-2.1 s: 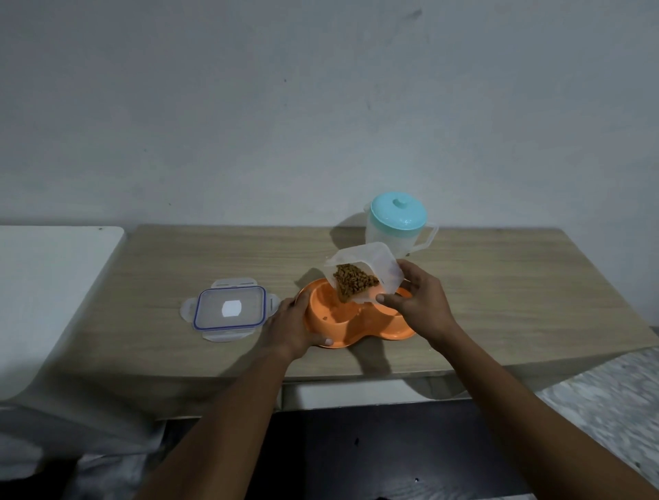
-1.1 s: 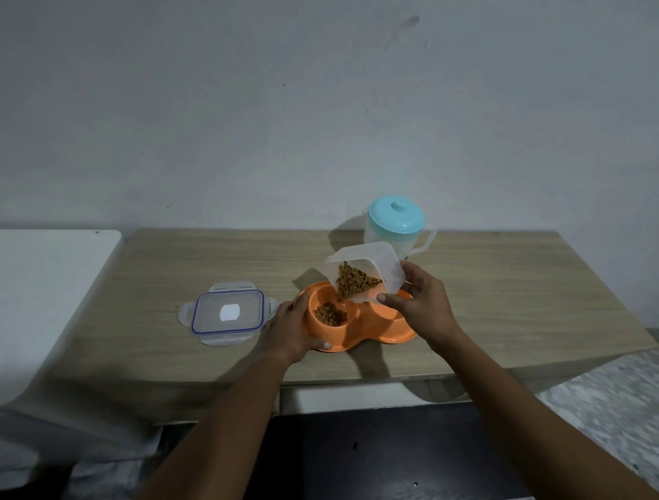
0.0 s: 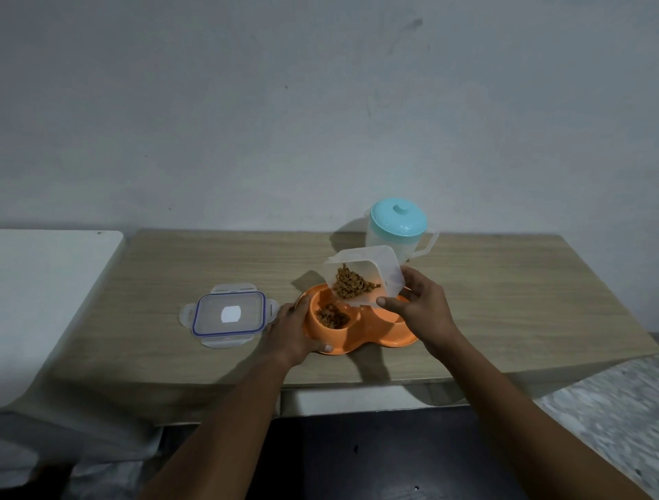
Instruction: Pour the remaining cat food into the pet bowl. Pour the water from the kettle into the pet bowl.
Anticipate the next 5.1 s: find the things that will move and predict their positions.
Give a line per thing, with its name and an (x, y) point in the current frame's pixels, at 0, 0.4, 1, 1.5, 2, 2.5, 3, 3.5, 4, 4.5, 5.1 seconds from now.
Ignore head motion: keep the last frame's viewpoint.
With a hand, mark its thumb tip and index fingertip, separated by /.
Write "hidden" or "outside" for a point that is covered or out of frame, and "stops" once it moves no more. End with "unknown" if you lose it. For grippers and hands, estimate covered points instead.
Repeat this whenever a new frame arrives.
clear plastic cat food box: (364, 275) (364, 267) (315, 251) stops
clear pitcher with turquoise lid: (397, 231) (397, 231) (397, 231) (397, 231) (397, 231) (399, 233) (417, 235) (450, 261) (461, 278) (466, 282) (470, 279)
left hand: (335, 350)/(315, 293) (335, 352)/(314, 292) (332, 344)/(311, 289) (335, 347)/(312, 290) (364, 333)/(329, 278) (356, 333)/(329, 281) stops
right hand: (378, 303)/(387, 270) (383, 282)/(384, 275) (335, 252)/(334, 256) (346, 265)/(350, 260) (414, 265)/(417, 260) (425, 215)/(420, 233) (441, 217)/(436, 233) (473, 232)/(469, 243) (462, 246)/(484, 269) (450, 253)/(487, 269) (450, 252)/(492, 265)

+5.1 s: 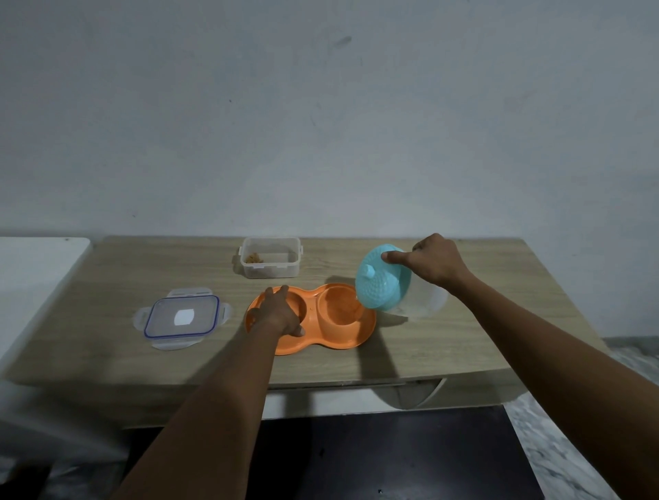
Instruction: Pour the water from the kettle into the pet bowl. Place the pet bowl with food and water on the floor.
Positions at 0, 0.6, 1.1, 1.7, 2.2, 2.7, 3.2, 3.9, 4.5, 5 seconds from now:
orange double pet bowl: (312, 319) (312, 319) (312, 319) (312, 319) (312, 319) (312, 319) (312, 319) (334, 311) (517, 341) outside
clear pitcher with turquoise lid: (399, 281) (399, 277) (399, 273) (396, 284) (370, 249) (347, 240) stops
left hand: (301, 335)/(281, 284) (302, 334)/(282, 284) (301, 335)/(282, 284) (301, 335)/(282, 285) (302, 335)/(283, 285) (302, 335)/(283, 285) (301, 304)/(264, 281) (283, 304)/(280, 295) (476, 344)/(462, 331) outside/(635, 321)
right hand: (383, 256)/(420, 268) (384, 250)/(422, 262) (385, 246)/(424, 258) (401, 253)/(419, 280) (389, 224)/(394, 244) (368, 221)/(366, 232) (365, 291)/(370, 299) (386, 308)/(392, 311) (600, 339)/(587, 335) outside

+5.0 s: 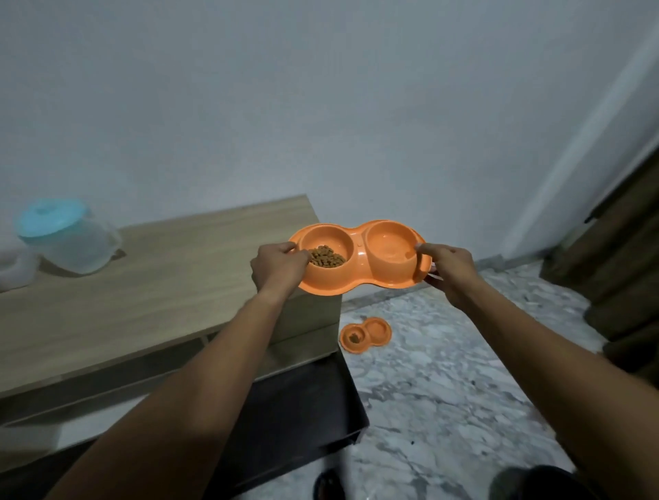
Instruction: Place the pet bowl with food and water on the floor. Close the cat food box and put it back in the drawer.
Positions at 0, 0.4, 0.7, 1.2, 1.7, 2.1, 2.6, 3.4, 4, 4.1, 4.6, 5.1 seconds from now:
orange double pet bowl: (358, 257) (442, 225) (466, 230) (453, 280) (429, 315) (422, 319) stops
left hand: (308, 248)/(295, 241) (405, 214)/(391, 209) (439, 223)/(425, 219) (435, 282)/(426, 280) (416, 320)/(408, 316) (409, 324)/(402, 321) (428, 303)/(418, 297) (481, 173)/(471, 148) (245, 185)/(231, 145) (170, 201)/(157, 161) outside outside
right hand: (417, 248)/(417, 252) (494, 222)/(495, 224) (510, 231)/(509, 228) (479, 276)/(480, 271) (449, 312)/(448, 309) (440, 314)/(439, 315) (450, 299)/(450, 296) (511, 181)/(510, 172) (311, 162)/(319, 144) (240, 183)/(253, 164) (10, 258)/(27, 245) outside

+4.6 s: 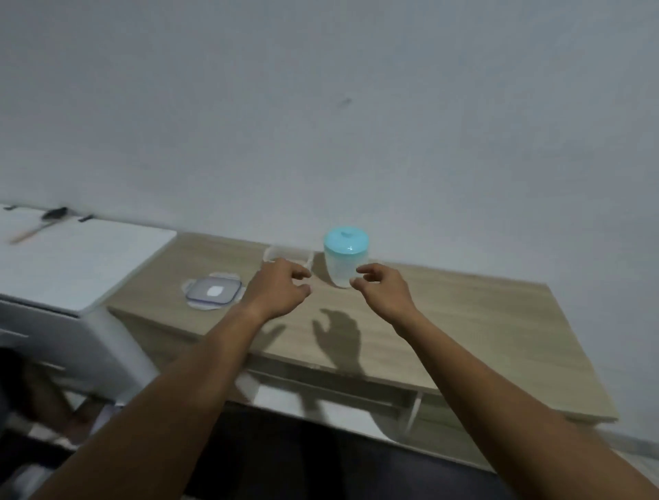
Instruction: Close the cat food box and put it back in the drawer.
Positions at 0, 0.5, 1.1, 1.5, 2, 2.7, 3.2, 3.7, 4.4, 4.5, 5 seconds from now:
clear plastic cat food box: (289, 259) (289, 259) (289, 259) (289, 259) (289, 259) (283, 269) (281, 265) (282, 265) (262, 285) (258, 294) (249, 326)
clear lid with blue seal: (213, 291) (213, 291) (215, 278) (261, 230) (279, 251) (280, 256) (278, 254) (278, 254) (256, 274) (251, 284) (237, 319)
left hand: (312, 288)/(311, 276) (207, 286)/(205, 278) (190, 274)/(192, 275) (236, 229)/(242, 224) (260, 248)/(259, 243) (262, 252)/(260, 255) (260, 271)/(273, 242) (263, 271)/(265, 249) (240, 293)/(239, 274) (232, 304)/(234, 283) (220, 354)/(212, 310)
right hand: (352, 279)/(355, 271) (237, 284)/(244, 281) (244, 290)/(236, 287) (290, 236)/(286, 234) (300, 258)/(311, 252) (300, 260)/(301, 263) (282, 280)/(294, 242) (273, 276)/(303, 247) (255, 303)/(279, 281) (253, 314)/(276, 289) (240, 356)/(274, 317)

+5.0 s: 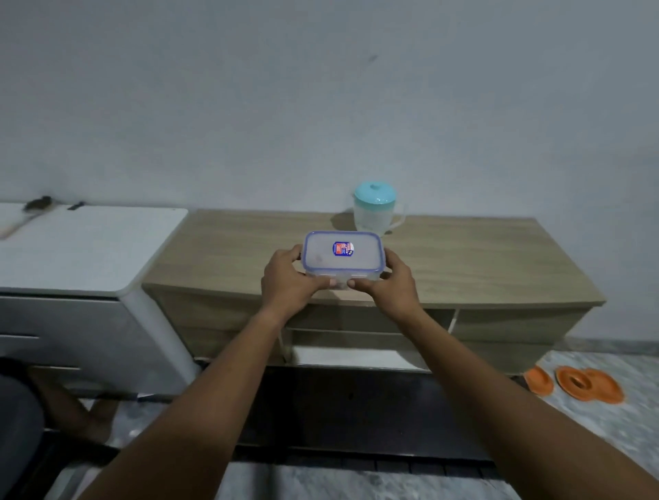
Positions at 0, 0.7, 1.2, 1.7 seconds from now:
clear plastic cat food box: (343, 262) (324, 334) (313, 324) (314, 321)
clear lid with blue seal: (343, 252) (325, 329) (314, 319) (316, 316)
left hand: (340, 280)/(314, 249) (318, 356)/(308, 327) (308, 336)/(300, 323) (308, 320)/(301, 326)
right hand: (349, 284)/(367, 250) (335, 357)/(350, 325) (323, 340)/(333, 326) (321, 322)/(332, 330)

